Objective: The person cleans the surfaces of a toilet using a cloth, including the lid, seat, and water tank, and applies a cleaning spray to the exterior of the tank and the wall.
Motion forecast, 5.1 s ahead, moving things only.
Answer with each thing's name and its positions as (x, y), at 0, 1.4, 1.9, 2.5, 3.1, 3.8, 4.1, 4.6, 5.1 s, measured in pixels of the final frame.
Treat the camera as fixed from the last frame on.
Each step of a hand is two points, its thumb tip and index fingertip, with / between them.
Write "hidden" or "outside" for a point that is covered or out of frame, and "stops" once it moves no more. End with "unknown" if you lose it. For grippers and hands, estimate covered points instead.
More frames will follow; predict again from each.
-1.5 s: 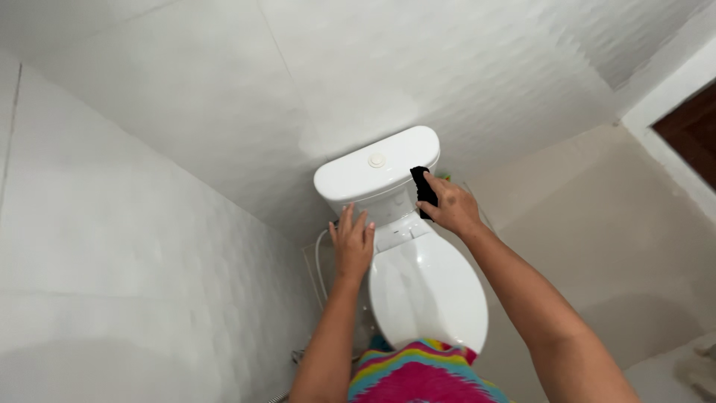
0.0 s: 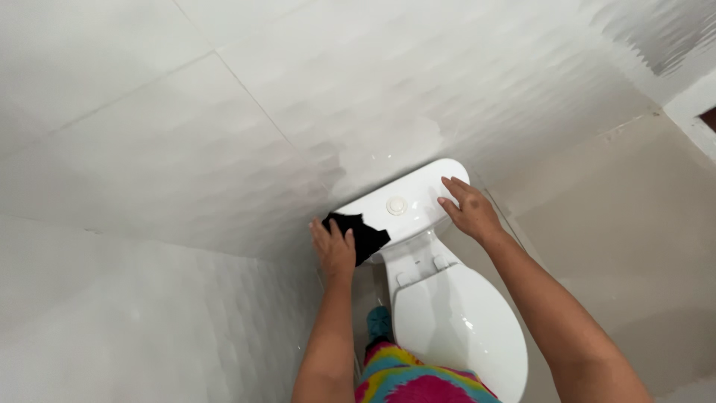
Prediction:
black cleaning cloth: (355, 237) (369, 231) (398, 230) (374, 219) (408, 217) (350, 220) (346, 229) (367, 247) (399, 244)
left hand: (352, 230)/(334, 219) (383, 258)/(372, 218) (407, 254)/(406, 221) (378, 242)/(388, 213) (419, 230)/(418, 205) (358, 227)/(348, 206) (356, 243)/(348, 219) (371, 271)/(377, 243) (410, 264)/(406, 230)
right hand: (441, 200)/(444, 180) (468, 202)/(471, 184) (477, 214)/(481, 196) (476, 223)/(483, 204) (478, 233)/(485, 216) (472, 213)/(475, 199) (464, 205)/(467, 189) (463, 210)/(466, 194) (463, 222)/(466, 206)

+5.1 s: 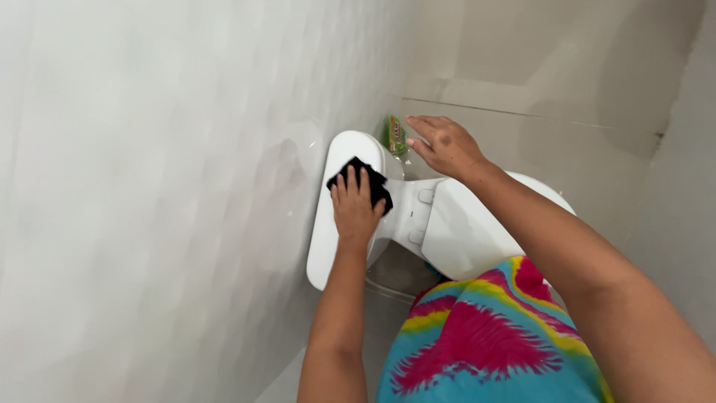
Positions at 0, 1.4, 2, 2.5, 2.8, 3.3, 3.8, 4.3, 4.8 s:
black cleaning cloth: (360, 187) (305, 230) (331, 187) (330, 167) (311, 191) (305, 225) (329, 196) (324, 175) (324, 184)
left hand: (382, 202)/(361, 169) (321, 236)/(298, 218) (350, 202)/(337, 172) (339, 171)/(319, 151) (311, 189)/(295, 173) (323, 233)/(301, 212) (348, 214)/(337, 185) (346, 189)/(330, 159) (348, 189)/(324, 166)
right hand: (410, 142)/(408, 120) (403, 143)/(400, 121) (401, 154)/(398, 134) (405, 148)/(403, 128) (395, 144)/(391, 123) (386, 150)/(381, 126) (405, 181)/(404, 156) (404, 198)/(404, 170) (410, 175)/(401, 145)

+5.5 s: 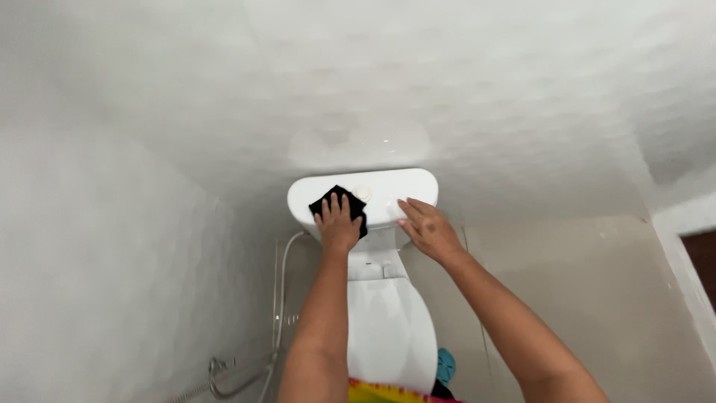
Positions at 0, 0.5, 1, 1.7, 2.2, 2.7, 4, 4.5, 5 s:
black cleaning cloth: (339, 210) (372, 200) (367, 186) (411, 159) (400, 159) (347, 159) (411, 151) (360, 177) (336, 154)
left hand: (360, 216)/(344, 194) (375, 206)/(372, 183) (369, 185)/(357, 170) (401, 191)/(385, 180) (412, 235)/(390, 231) (396, 228)/(376, 225) (427, 244)/(403, 241) (407, 246)/(385, 245) (402, 239)/(380, 237)
right hand: (400, 221)/(400, 202) (416, 208)/(410, 191) (412, 179)/(401, 163) (430, 181)/(406, 167) (415, 178)/(392, 171) (356, 176)/(335, 165) (432, 168)/(405, 164) (375, 196)/(351, 193) (342, 170)/(321, 157)

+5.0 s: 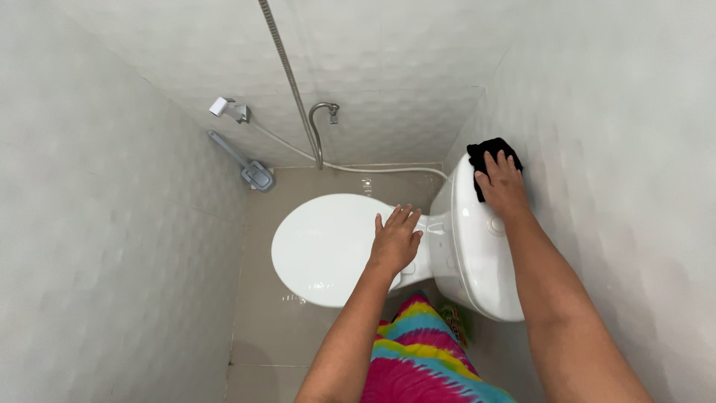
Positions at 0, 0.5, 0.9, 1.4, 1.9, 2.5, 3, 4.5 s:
black cleaning cloth: (493, 166) (516, 227) (507, 253) (491, 218) (472, 174) (507, 199) (506, 240) (511, 173)
left hand: (418, 234)/(417, 213) (422, 261)/(423, 238) (414, 282)/(416, 257) (411, 269)/(411, 246) (415, 241)/(412, 219) (423, 252)/(423, 231) (420, 272)/(420, 249) (408, 224)/(407, 203)
right hand: (478, 173)/(488, 152) (501, 234)/(520, 212) (483, 273)/(496, 244) (469, 240)/(472, 212) (457, 188)/(464, 164) (496, 204)/(514, 183) (485, 262)/(498, 232) (473, 173)/(496, 145)

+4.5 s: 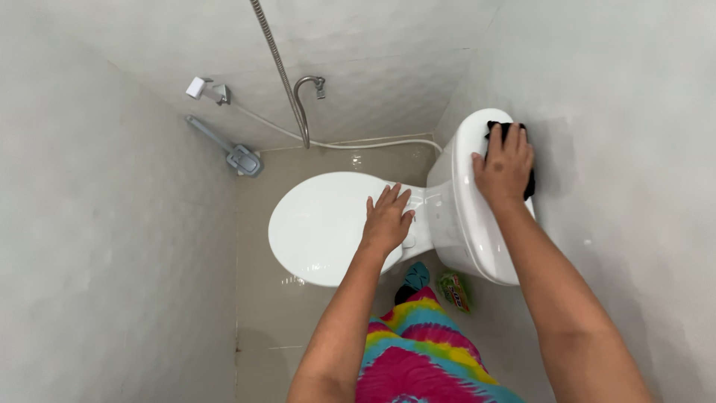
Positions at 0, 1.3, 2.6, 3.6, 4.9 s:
black cleaning cloth: (510, 157) hidden (507, 180) (507, 180) (518, 213)
white oval toilet seat lid: (333, 228) (345, 231) (346, 234) (417, 235) (436, 226)
left hand: (410, 214)/(407, 193) (305, 258)/(291, 260) (296, 259)/(293, 254) (431, 254)/(426, 245) (456, 258)/(450, 243)
right hand: (473, 159)/(495, 129) (353, 252)/(352, 234) (384, 257)/(387, 236) (472, 243)/(482, 219) (510, 206)/(525, 203)

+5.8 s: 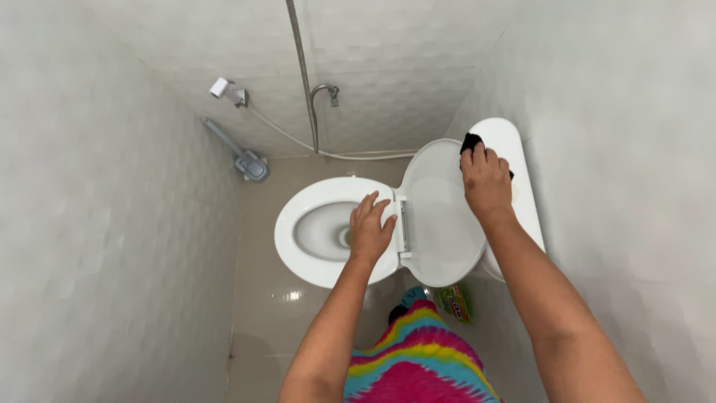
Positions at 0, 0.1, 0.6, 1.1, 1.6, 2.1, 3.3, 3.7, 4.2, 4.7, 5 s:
black cleaning cloth: (480, 159) (477, 158) (480, 199) (482, 217) (450, 181) (417, 180) (422, 215) (411, 221) (440, 205) (409, 236) (405, 237)
left hand: (394, 217)/(389, 201) (392, 219)/(386, 203) (385, 237)/(381, 220) (375, 249)/(372, 230) (366, 215)/(363, 200) (359, 209)/(358, 198) (361, 237)/(361, 219) (360, 245)/(359, 227) (364, 247)/(364, 228) (355, 257)/(356, 240) (357, 257)/(357, 239)
right hand: (476, 169)/(470, 151) (473, 169)/(466, 152) (465, 215)/(463, 199) (466, 230)/(467, 206) (432, 189)/(438, 165) (406, 192)/(408, 171) (410, 224)/(413, 205) (401, 235)/(403, 221) (430, 219)/(432, 201) (400, 255)/(402, 235) (398, 255)/(400, 239)

